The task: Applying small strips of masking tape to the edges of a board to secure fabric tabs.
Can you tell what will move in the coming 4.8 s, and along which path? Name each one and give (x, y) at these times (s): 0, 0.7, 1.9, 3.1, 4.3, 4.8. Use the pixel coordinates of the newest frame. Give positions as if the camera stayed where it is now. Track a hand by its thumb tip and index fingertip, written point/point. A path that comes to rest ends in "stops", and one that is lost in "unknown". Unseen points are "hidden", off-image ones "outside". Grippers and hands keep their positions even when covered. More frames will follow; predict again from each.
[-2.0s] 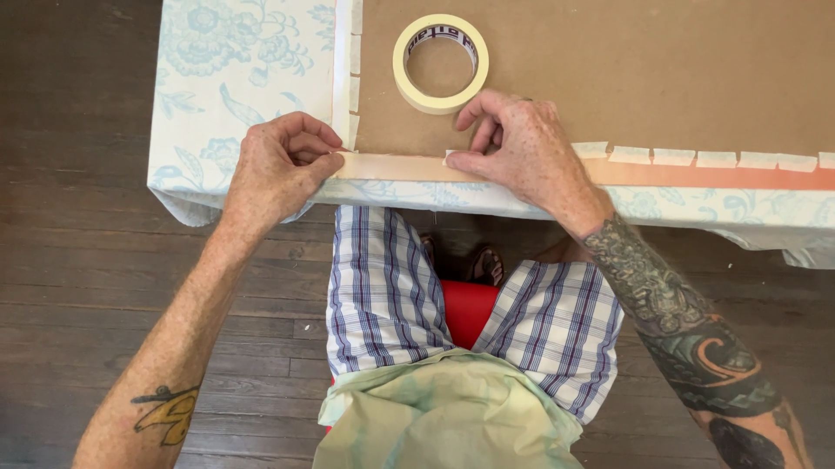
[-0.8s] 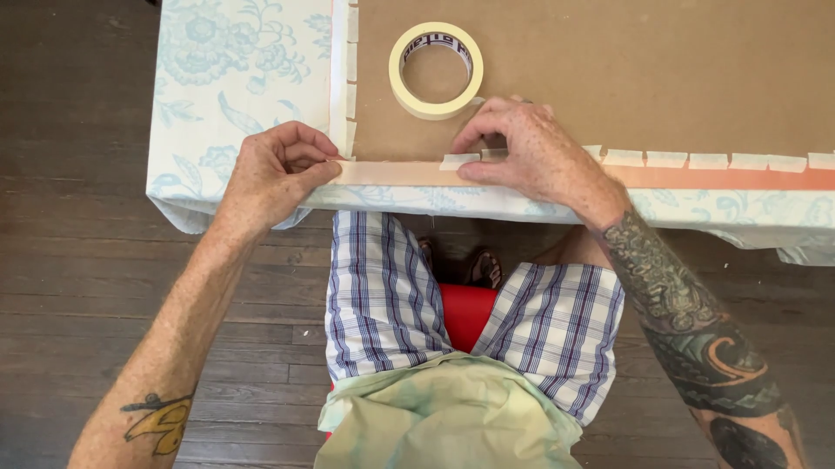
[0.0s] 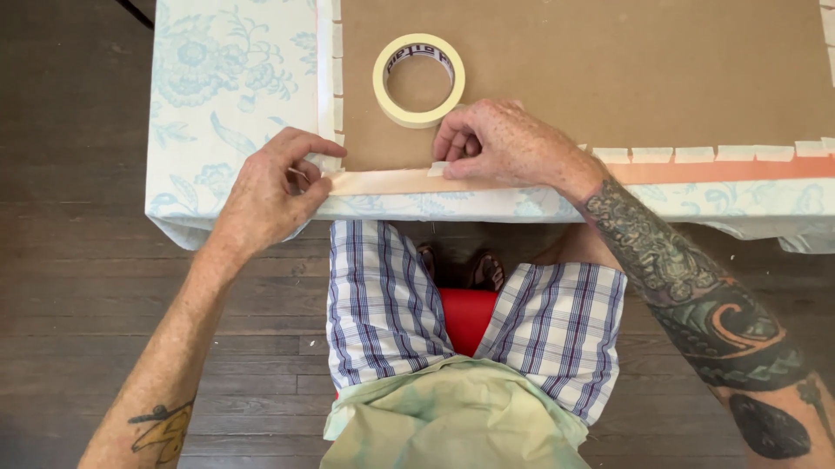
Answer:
peach-orange fabric edge: (385, 181) (438, 183) (432, 180) (404, 181) (453, 179) (448, 180)
left hand: (323, 186)/(340, 155) (433, 175)/(432, 171) (430, 162)/(420, 172) (426, 169)/(402, 166) (434, 167)/(424, 167) (423, 170)/(424, 165)
right hand: (445, 178)/(441, 163) (445, 177)/(440, 162) (445, 168)/(465, 163) (453, 158)/(470, 141) (449, 169)/(462, 170) (457, 166)/(459, 158)

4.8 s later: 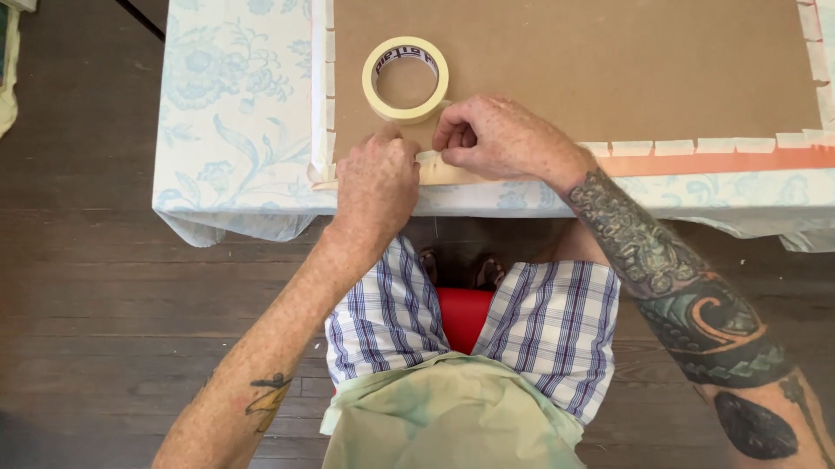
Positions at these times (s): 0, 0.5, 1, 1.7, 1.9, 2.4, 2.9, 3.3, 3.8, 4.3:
peach-orange fabric edge: (434, 175) (425, 175) (426, 173) (431, 176) (432, 173) (410, 177) (398, 175) stops
left hand: (411, 166)/(412, 161) (406, 173)/(401, 162) (407, 164)/(407, 163) (418, 168)/(413, 166) (425, 160)/(416, 161) (419, 162)/(410, 161) (416, 163)/(398, 139) (418, 167)/(396, 131) (419, 165)/(380, 147) (417, 162)/(381, 146)
right hand: (441, 161)/(444, 154) (418, 148)/(420, 156) (431, 153)/(426, 149) (421, 161)/(427, 155) (430, 151)/(427, 142) (443, 165)/(456, 147) (441, 165)/(458, 149) (435, 163)/(457, 145) (435, 161)/(455, 148) (425, 157)/(458, 138)

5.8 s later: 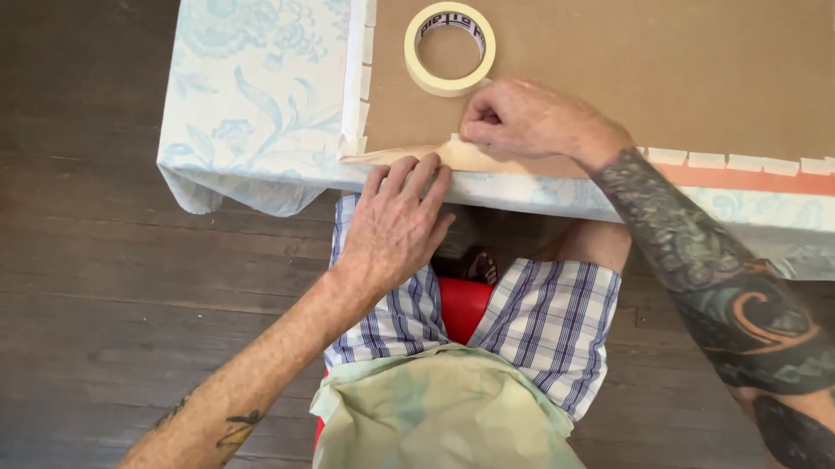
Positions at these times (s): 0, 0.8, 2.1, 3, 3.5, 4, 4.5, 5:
roll of masking tape: (449, 48) (449, 48) (449, 48) (454, 39) (449, 44) (457, 48) (486, 59) (456, 31)
small strip of masking tape: hidden hidden hidden hidden (503, 62) (521, 84) (542, 69) (535, 85)
peach-orange fabric edge: (444, 154) (458, 155) (430, 167) stops
left hand: (447, 218)/(443, 170) (463, 211)/(451, 151) (453, 156)/(462, 122) (463, 85)/(489, 50) (474, 83)/(502, 30) (491, 86)/(509, 61) (520, 67)/(513, 70) (496, 73)/(519, 39)
right hand: (458, 131)/(471, 143) (474, 135)/(489, 150) (542, 218)/(541, 199) (493, 71)/(505, 36) (512, 66)/(530, 44) (526, 96)/(538, 65) (521, 70)/(528, 60) (528, 97)/(538, 73)

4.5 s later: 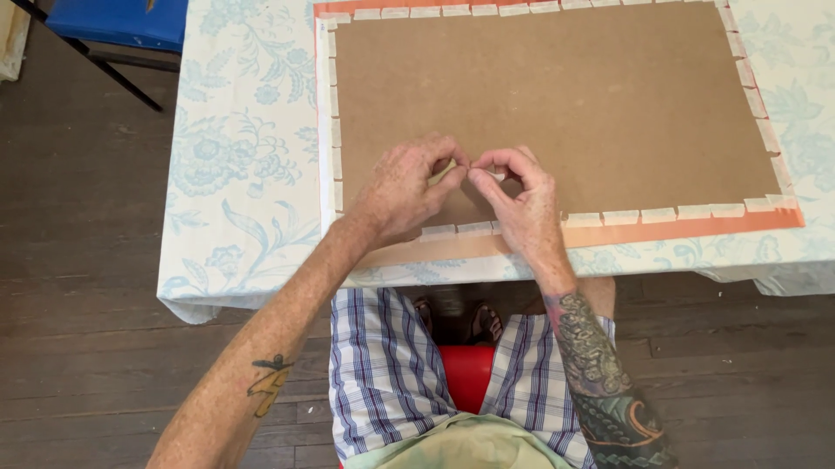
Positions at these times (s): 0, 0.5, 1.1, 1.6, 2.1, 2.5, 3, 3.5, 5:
roll of masking tape: (437, 169) (412, 143) (406, 153) stops
small strip of masking tape: (487, 172) (481, 190) (450, 229) (450, 229) (419, 231) (401, 239) (397, 241) (397, 243) (390, 243)
peach-orange fabric edge: (411, 251) (411, 251) (411, 251) (403, 250) (397, 248) (387, 248) (381, 248) (378, 250) (374, 250)
left hand: (468, 171)/(463, 174) (452, 170)/(466, 142) (333, 286)/(310, 266) (335, 270)/(337, 265) (331, 261)/(332, 251) (329, 260)/(329, 242) (324, 255)/(308, 241) (323, 255)/(306, 245) (323, 256)/(304, 246)
right hand: (469, 175)/(474, 166) (477, 201)/(482, 180) (438, 241)/(447, 190) (437, 235)/(443, 222) (417, 235)/(420, 219) (404, 245)/(400, 214) (393, 240)/(405, 217) (392, 242)/(408, 222) (388, 248)/(397, 222)

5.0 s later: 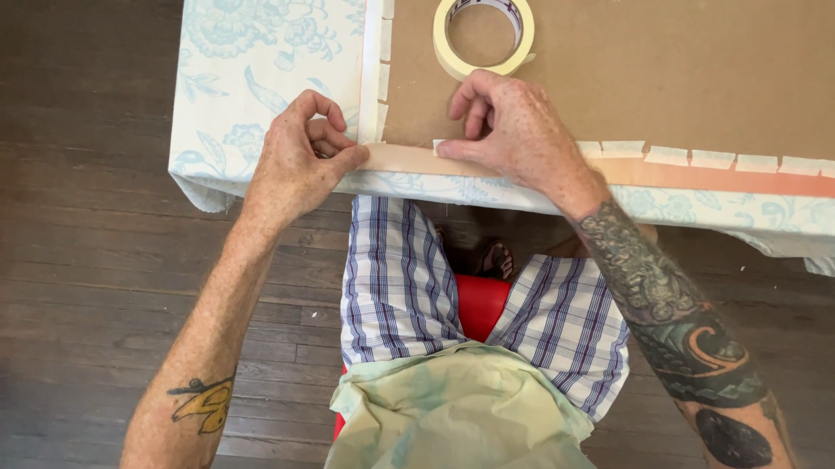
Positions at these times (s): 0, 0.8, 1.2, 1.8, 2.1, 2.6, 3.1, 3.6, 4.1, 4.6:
peach-orange fabric edge: (411, 159) (411, 159) (409, 159) (413, 163) (443, 168) (444, 165) (446, 164) (443, 164) (435, 161) (433, 161)
left hand: (363, 151)/(342, 134) (364, 151)/(339, 136) (363, 157)/(341, 140) (379, 164)/(380, 136) (437, 168)/(443, 119) (433, 157)/(439, 133) (442, 151)/(430, 153) (444, 152)/(427, 155) (438, 143)/(423, 154) (419, 142)/(407, 147)
right hand: (439, 152)/(455, 122) (456, 157)/(450, 133) (442, 156)/(436, 137) (436, 160)/(437, 155) (429, 162)/(434, 130) (464, 161)/(464, 151) (460, 126)/(461, 138) (454, 153)/(476, 153) (450, 147)/(473, 146) (456, 147)/(468, 150)

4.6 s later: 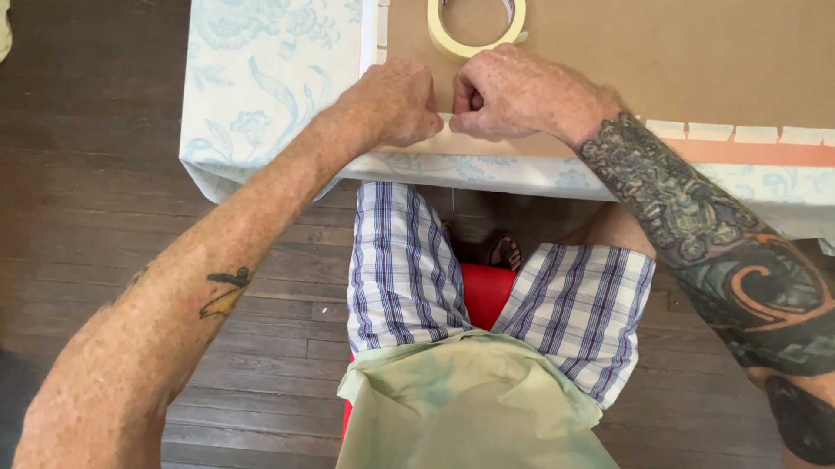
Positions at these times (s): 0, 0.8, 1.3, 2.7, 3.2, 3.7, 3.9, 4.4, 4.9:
roll of masking tape: (476, 14) (476, 14) (476, 14) (476, 14) (476, 14) (476, 14) outside stops
left hand: (422, 122)/(409, 125) (439, 136)/(404, 121) (436, 133)/(395, 124) (417, 104)/(404, 116) (415, 98)/(401, 115) (425, 70)/(427, 56) (455, 70)/(471, 33) (440, 145)/(435, 143) (464, 169)/(472, 120)
right hand: (457, 124)/(470, 127) (457, 128)/(472, 112) (464, 119)/(473, 108) (448, 131)/(464, 134) (439, 113)/(462, 124) (508, 34)/(505, 57) (549, 50)/(552, 36) (469, 94)/(486, 102) (533, 140)/(517, 131)

